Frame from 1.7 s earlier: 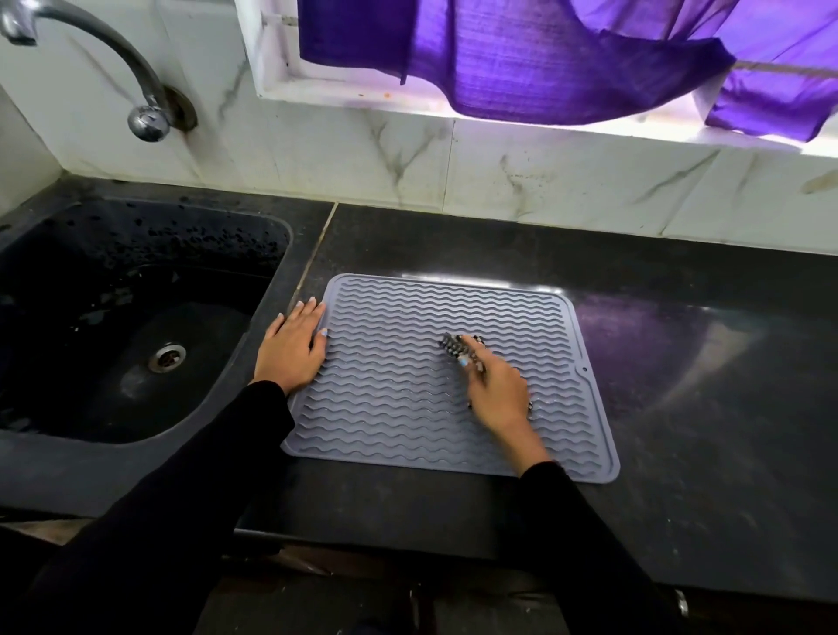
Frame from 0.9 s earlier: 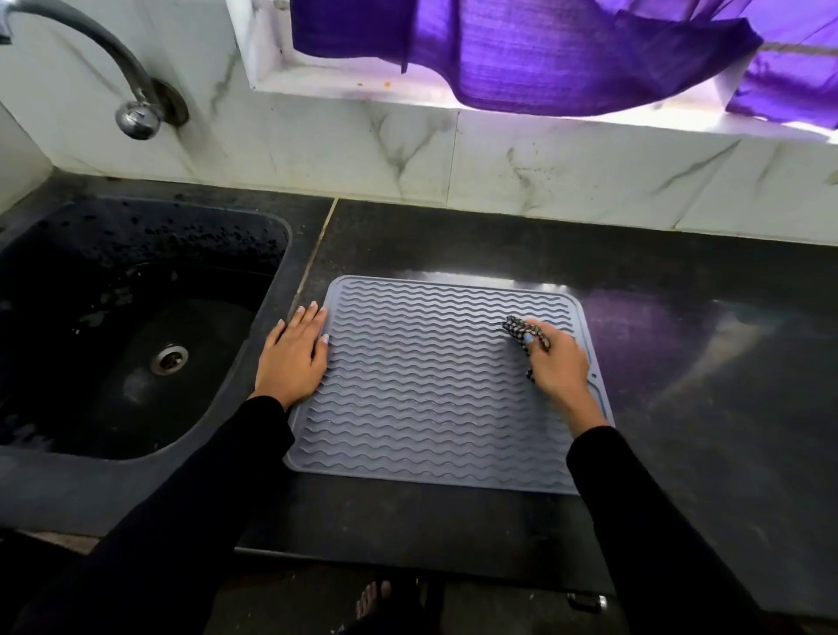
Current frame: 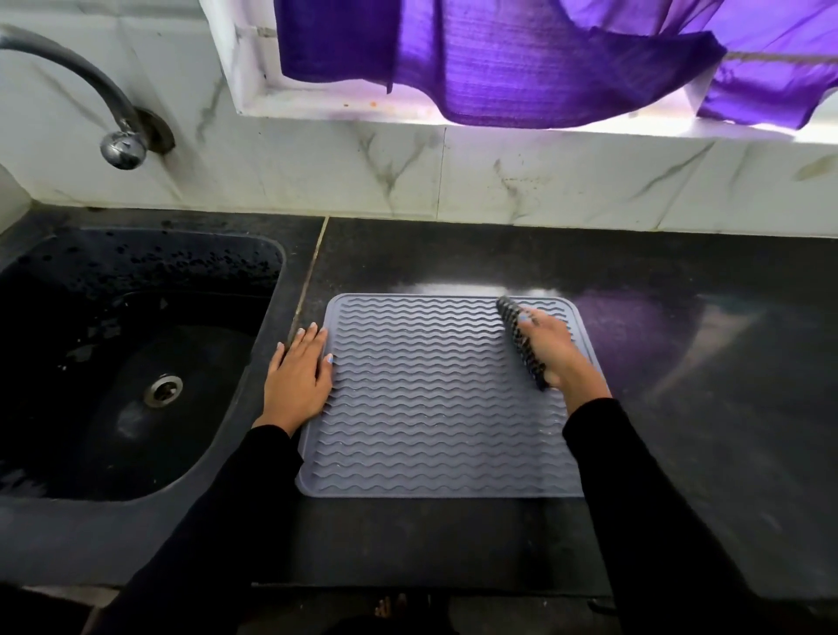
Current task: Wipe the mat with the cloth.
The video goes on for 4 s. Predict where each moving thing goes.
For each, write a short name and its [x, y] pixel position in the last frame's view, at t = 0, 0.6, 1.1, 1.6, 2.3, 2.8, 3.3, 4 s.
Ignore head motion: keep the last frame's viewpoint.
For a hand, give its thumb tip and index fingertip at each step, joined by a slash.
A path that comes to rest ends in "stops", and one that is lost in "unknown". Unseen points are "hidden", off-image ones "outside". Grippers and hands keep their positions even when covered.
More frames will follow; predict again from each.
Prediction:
black and white checkered cloth: [520, 338] [450, 326] [447, 299] [433, 309] [396, 326] [394, 344] [403, 337] [407, 368]
left hand: [326, 352]/[321, 328] [330, 322]/[322, 296] [328, 321]/[323, 295] [328, 321]/[323, 295] [329, 321]/[325, 297] [324, 346]/[318, 321] [323, 356]/[317, 326] [329, 357]/[315, 328]
right hand: [520, 320]/[508, 312] [463, 331]/[458, 305] [447, 300]/[450, 284] [436, 314]/[435, 300] [413, 333]/[401, 303] [407, 348]/[400, 328] [409, 345]/[403, 327] [422, 385]/[414, 344]

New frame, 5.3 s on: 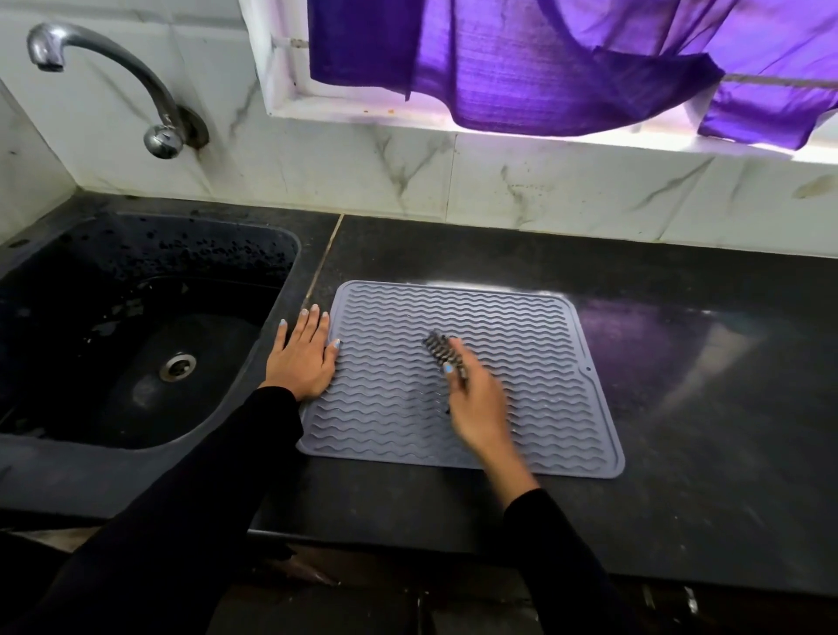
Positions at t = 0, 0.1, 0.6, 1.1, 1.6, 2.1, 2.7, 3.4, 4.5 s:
black and white checkered cloth: [445, 352] [414, 378] [416, 376] [419, 374] [467, 342] [449, 367] [482, 374] [516, 367] [539, 360]
right hand: [448, 367]/[451, 334] [425, 396]/[427, 356] [429, 393]/[426, 351] [427, 387]/[428, 346] [467, 345]/[466, 331] [448, 378]/[455, 342] [483, 391]/[505, 353] [511, 375]/[538, 347] [528, 370]/[564, 344]

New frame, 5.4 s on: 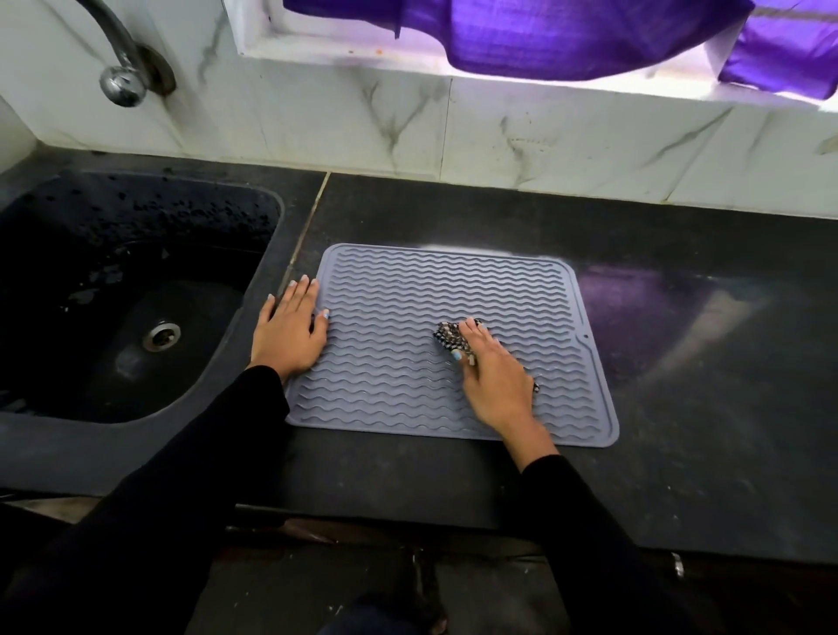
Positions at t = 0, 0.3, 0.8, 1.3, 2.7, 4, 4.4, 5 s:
black and white checkered cloth: [453, 340] [451, 309] [392, 346] [355, 349] [434, 348] [356, 356] [381, 292] [332, 338]
right hand: [463, 353]/[463, 313] [451, 314]/[452, 288] [395, 360]/[405, 315] [357, 363]/[371, 321] [429, 323]/[414, 324] [369, 358]/[366, 320] [388, 295]/[383, 289] [363, 344]/[335, 309]

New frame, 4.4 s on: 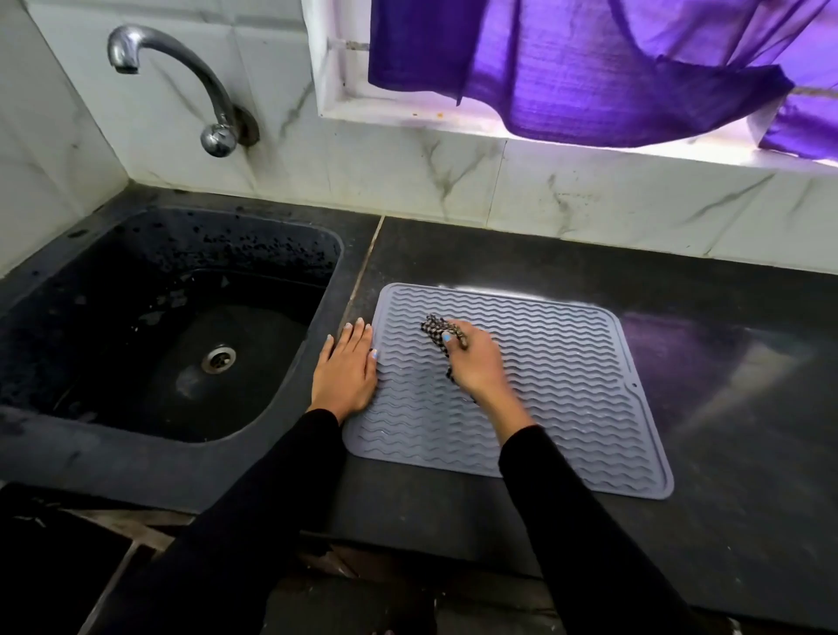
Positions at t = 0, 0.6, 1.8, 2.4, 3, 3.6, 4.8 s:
black and white checkered cloth: [440, 333] [393, 374] [517, 343] [509, 365] [463, 345] [591, 319] [451, 305]
left hand: [372, 351]/[366, 323] [372, 348]/[367, 321] [378, 341]/[372, 313] [377, 341]/[373, 313] [380, 341]/[378, 314] [383, 332]/[379, 310] [390, 322]/[387, 297]
right hand: [448, 336]/[441, 330] [421, 381]/[396, 346] [533, 358]/[522, 335] [535, 377]/[518, 336] [484, 362]/[475, 317] [601, 334]/[597, 321] [468, 314]/[461, 283]

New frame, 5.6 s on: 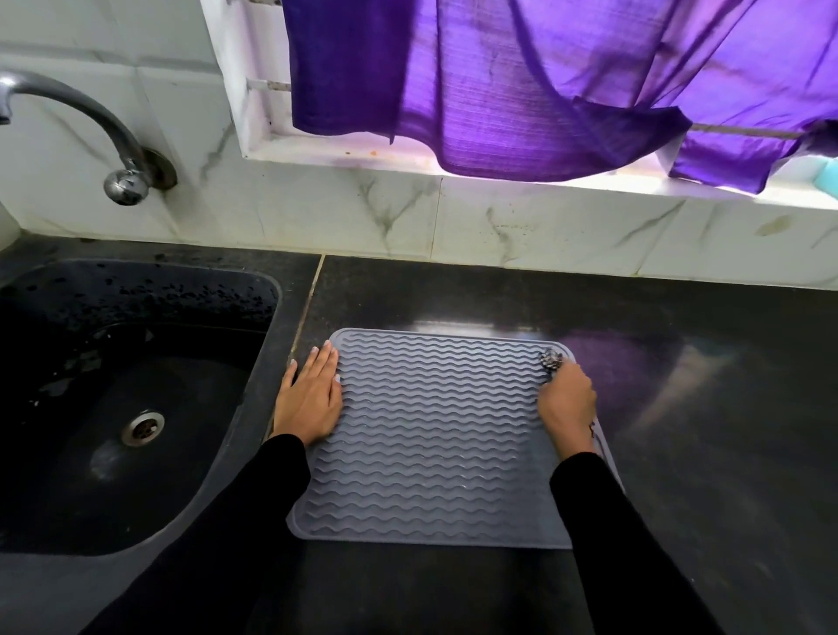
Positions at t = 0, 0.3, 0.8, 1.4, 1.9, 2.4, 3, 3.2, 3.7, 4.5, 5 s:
black and white checkered cloth: [551, 361] [535, 403] [480, 349] [483, 441] [526, 395] [424, 423] [470, 480] [418, 449] [503, 492] [448, 476] [493, 477]
left hand: [336, 378]/[331, 347] [338, 378]/[332, 346] [334, 375]/[328, 348] [324, 396]/[312, 362] [321, 392]/[312, 362] [321, 393]/[312, 362] [331, 415]/[329, 376] [330, 416]/[329, 376] [327, 424]/[317, 390] [320, 427]/[312, 394] [318, 428]/[314, 395]
right hand: [560, 384]/[564, 371] [502, 387]/[518, 354] [485, 362]/[484, 362] [451, 416]/[462, 377] [529, 413]/[537, 416] [413, 439]/[422, 413] [442, 460]/[458, 431] [401, 461]/[408, 427] [458, 505]/[457, 472] [460, 492]/[456, 465] [482, 446]/[470, 451]

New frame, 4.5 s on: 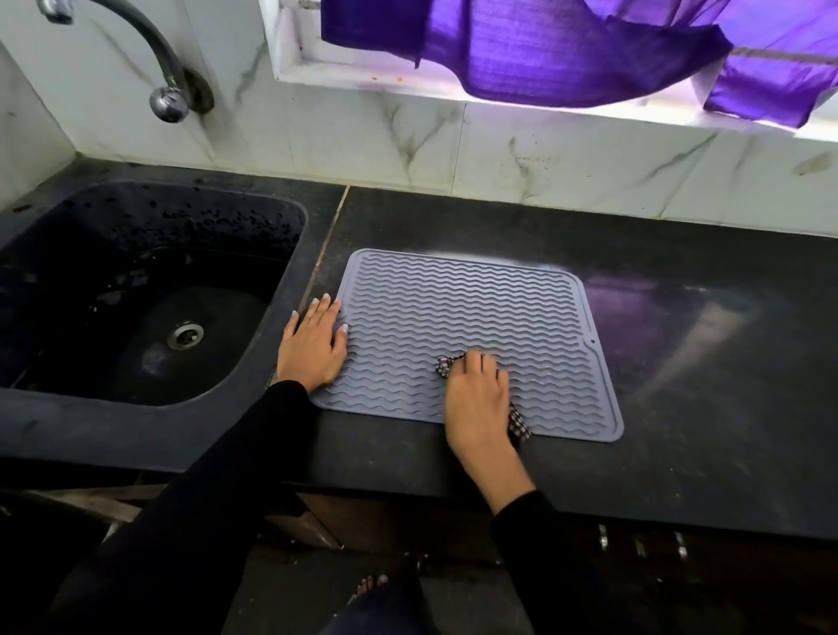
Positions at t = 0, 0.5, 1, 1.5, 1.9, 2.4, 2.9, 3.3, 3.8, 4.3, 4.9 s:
black and white checkered cloth: [453, 368] [493, 371] [434, 358] [382, 376] [440, 398] [355, 376] [376, 360] [423, 360] [473, 340] [509, 386] [521, 368]
left hand: [340, 325]/[335, 299] [339, 326]/[336, 299] [330, 324]/[334, 296] [326, 324]/[333, 296] [326, 326]/[334, 297] [320, 342]/[325, 312] [320, 341]/[325, 312] [329, 340]/[325, 313] [329, 341]/[327, 316] [332, 326]/[322, 301] [332, 327]/[322, 301]
right hand: [463, 380]/[461, 361] [486, 344]/[475, 347] [432, 383]/[437, 359] [381, 403]/[382, 381] [379, 394]/[377, 370] [349, 403]/[356, 377] [376, 360]/[368, 352] [429, 378]/[426, 344] [473, 332]/[463, 323] [517, 417]/[514, 379] [526, 380]/[530, 358]

